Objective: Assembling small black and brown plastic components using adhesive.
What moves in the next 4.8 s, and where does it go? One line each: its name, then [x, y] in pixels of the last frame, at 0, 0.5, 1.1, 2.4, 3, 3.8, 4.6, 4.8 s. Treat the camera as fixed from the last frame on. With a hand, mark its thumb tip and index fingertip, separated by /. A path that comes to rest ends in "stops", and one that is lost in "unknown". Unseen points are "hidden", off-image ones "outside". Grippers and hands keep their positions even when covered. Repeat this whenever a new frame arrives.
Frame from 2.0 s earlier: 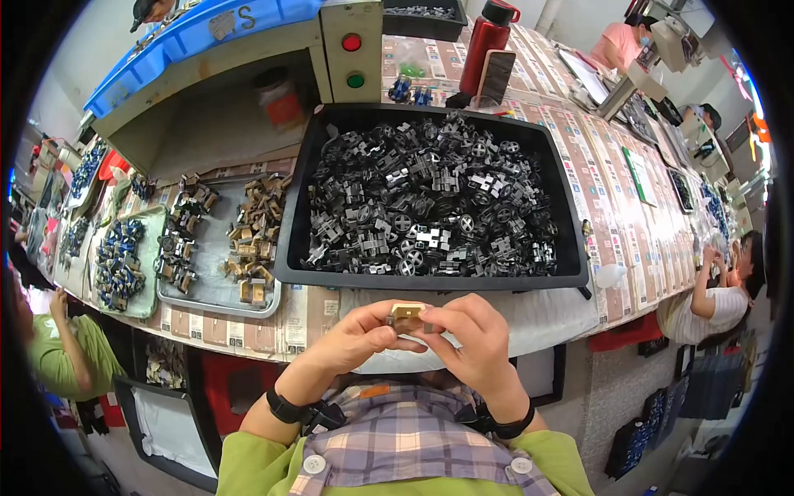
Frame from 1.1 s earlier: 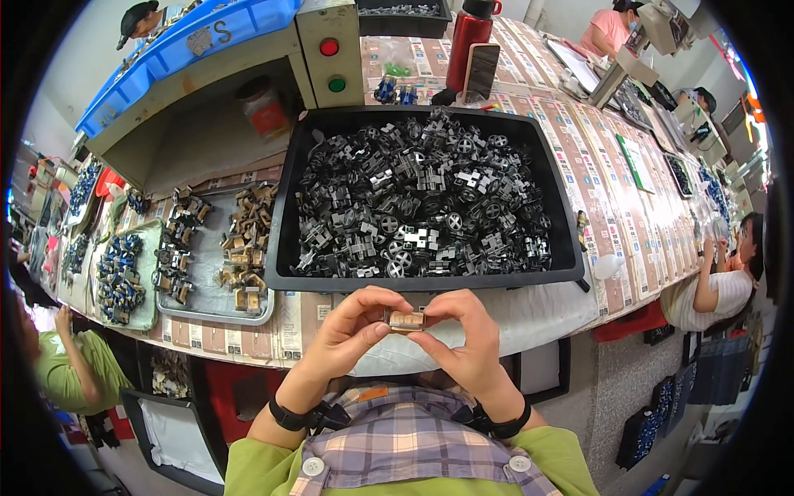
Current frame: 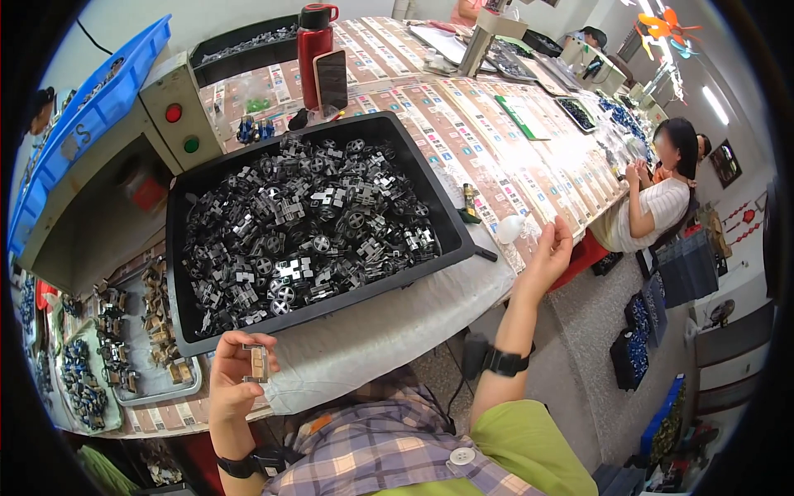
brown and gray plastic component: [257, 362] [274, 361] [281, 356] [283, 353] [277, 351] [268, 342] [265, 350] [259, 352]
white glue bottle: [510, 229] [538, 226] [365, 344] [336, 371] [460, 273] [464, 234] stops
left hand: [258, 396]/[249, 339] [292, 392]/[265, 340] [306, 383]/[268, 340] [305, 378]/[270, 340] [299, 375]/[263, 338] [289, 371]/[256, 326] [290, 377]/[255, 328] [284, 378]/[251, 329]
right hand: [550, 226]/[557, 220] [531, 223]/[543, 213] [364, 374]/[392, 314] [341, 393]/[364, 345] [495, 272]/[492, 251] [490, 200]/[502, 186] [369, 231]/[374, 210] [375, 226]/[377, 205]

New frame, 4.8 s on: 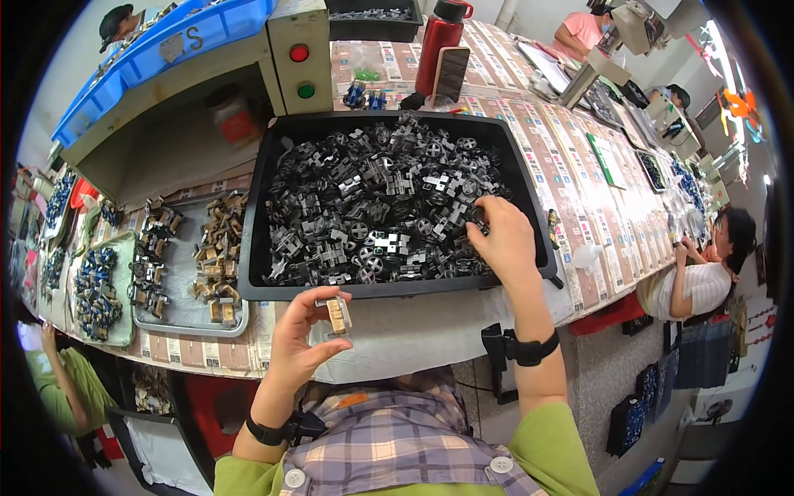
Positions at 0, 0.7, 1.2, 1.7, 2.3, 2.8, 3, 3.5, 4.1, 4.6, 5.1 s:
brown and gray plastic component: [337, 315] [362, 334] [378, 331] [338, 312] [365, 331] [368, 336] [371, 333] [371, 323] [357, 326] [382, 319] [383, 317]
black plastic wheeled chassis: [479, 217] [403, 311] [393, 271] [391, 256] [391, 291] [398, 311] [399, 310] [407, 305] [409, 322] [383, 309] [385, 308]
left hand: [356, 347]/[335, 290] [369, 378]/[376, 307] [387, 367]/[384, 308] [354, 348]/[340, 287] [369, 368]/[367, 305] [372, 374]/[376, 312] [375, 371]/[377, 312] [384, 358]/[372, 297] [370, 366]/[353, 294] [388, 337]/[358, 303] [394, 339]/[362, 306]
right hand: [474, 225]/[482, 206] [433, 317]/[416, 292] [418, 306]/[411, 270] [410, 254]/[411, 234] [387, 306]/[384, 270] [419, 313]/[381, 289] [428, 302]/[382, 287] [421, 323]/[404, 272] [432, 339]/[417, 288] [388, 336]/[397, 296] [394, 331]/[399, 292]

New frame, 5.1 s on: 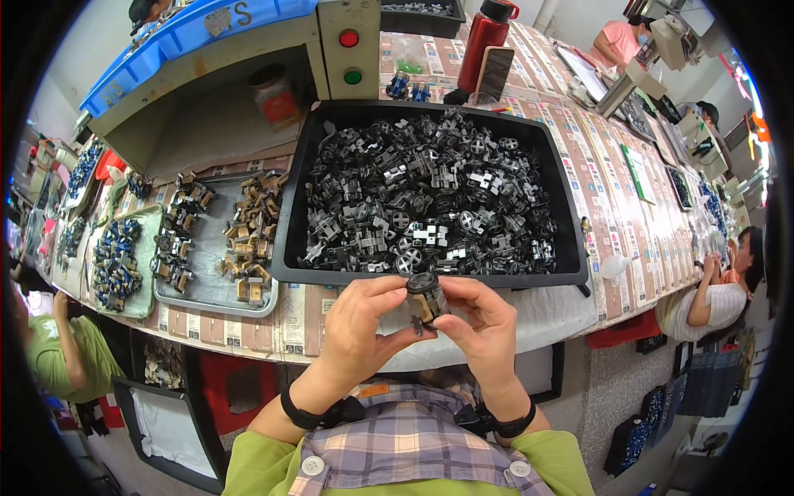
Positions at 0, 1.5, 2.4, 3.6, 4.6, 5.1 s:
brown and gray plastic component: [422, 308] [427, 304] [420, 313] [421, 306] [414, 314] [199, 226]
black plastic wheeled chassis: [426, 299] [419, 297] [414, 307] [421, 296] [415, 301] [190, 219]
left hand: [429, 330]/[405, 294] [415, 333]/[393, 267] [405, 316]/[413, 281] [411, 306]/[413, 280] [401, 313]/[405, 284] [188, 230]/[187, 208]
right hand: [432, 322]/[439, 284] [427, 311]/[437, 281] [425, 323]/[428, 291] [429, 306]/[425, 284] [421, 313]/[420, 290] [500, 296]/[492, 280]

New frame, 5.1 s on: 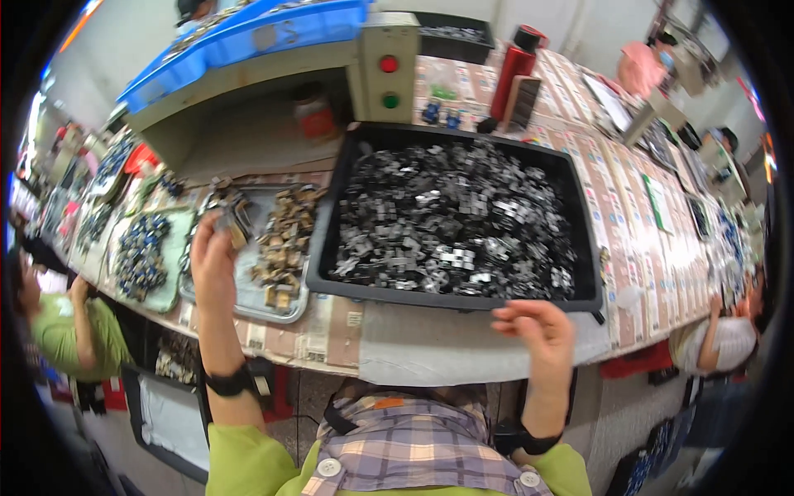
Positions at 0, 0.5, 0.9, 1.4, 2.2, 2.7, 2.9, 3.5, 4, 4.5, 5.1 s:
brown and gray plastic component: [233, 232] [217, 195] hidden hidden hidden hidden hidden hidden hidden hidden hidden
black plastic wheeled chassis: [225, 224] [216, 191] hidden hidden hidden hidden hidden hidden hidden hidden hidden
brown and gray plastic component: [270, 296] [270, 296] [270, 296] [270, 296] [260, 296] [349, 328] [413, 338] [427, 355] [439, 347] [438, 332] [449, 324]
left hand: [223, 235]/[222, 213] [219, 200]/[211, 191] [255, 217]/[254, 208] [261, 273]/[260, 261] [267, 299]/[261, 291] [342, 323]/[345, 319] [407, 334]/[410, 330] [404, 317]/[440, 329] [423, 338]/[448, 322] [426, 348]/[438, 301] [441, 349]/[415, 276]
right hand: [519, 319]/[512, 304] [563, 321]/[556, 311] [550, 319]/[543, 308] [540, 318]/[533, 307] [548, 316]/[542, 312] [463, 339]/[456, 331] [422, 357]/[416, 344] [445, 370]/[439, 359] [460, 337]/[457, 319] [610, 312]/[604, 307] [457, 327]/[456, 301]

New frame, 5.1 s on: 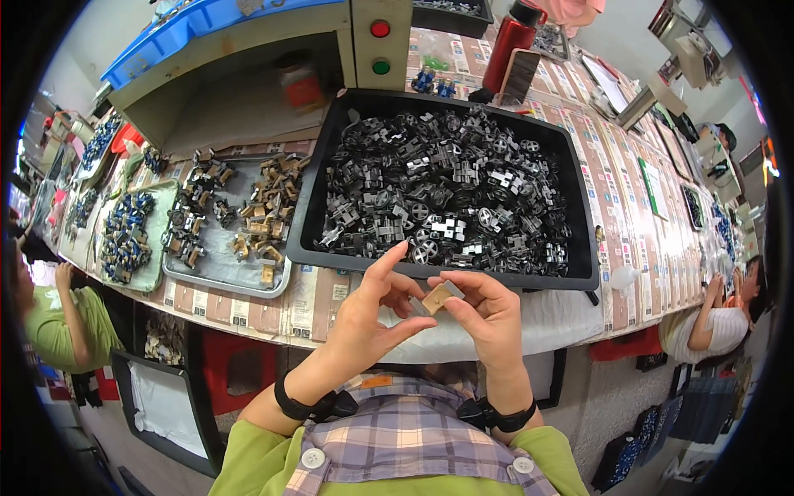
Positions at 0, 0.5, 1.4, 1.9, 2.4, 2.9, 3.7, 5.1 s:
brown and gray plastic component: [439, 298] [392, 279] [115, 280] [75, 316] [79, 314] [83, 315] [85, 314] [89, 309]
left hand: [431, 324]/[403, 246] [393, 308]/[372, 254] [124, 280]/[124, 272] [75, 314]/[79, 310] [81, 309]/[82, 308] [86, 315]/[85, 310] stops
right hand: [448, 301]/[447, 273] [409, 293]/[406, 260] [361, 296]/[352, 278] [350, 324]/[347, 320] [354, 313]/[354, 311] [357, 312]/[358, 309] [354, 315]/[355, 312] [347, 321]/[347, 316]

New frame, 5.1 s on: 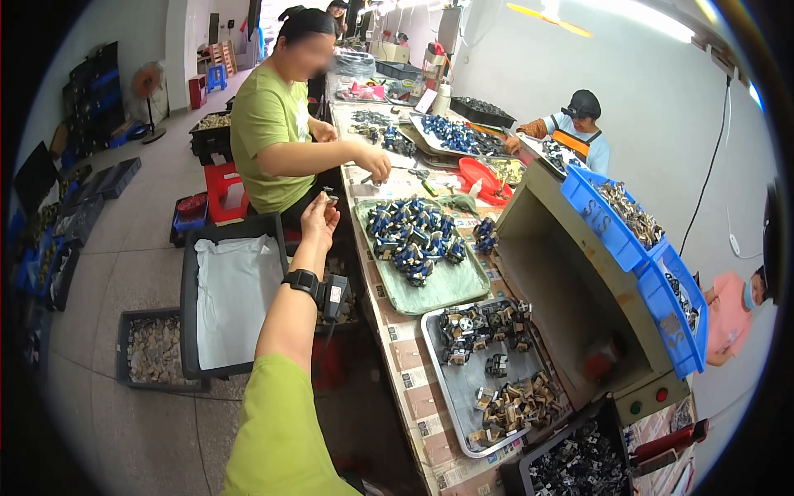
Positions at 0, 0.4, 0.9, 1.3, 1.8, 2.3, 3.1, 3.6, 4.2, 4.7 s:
left hand: [322, 193]/[325, 195] [327, 188]/[329, 192] [333, 180]/[336, 182] [450, 376]/[454, 399] outside [512, 492]/outside unknown
right hand: outside/[462, 495] outside/[460, 495] outside outside outside/[470, 495] outside outside outside outside outside

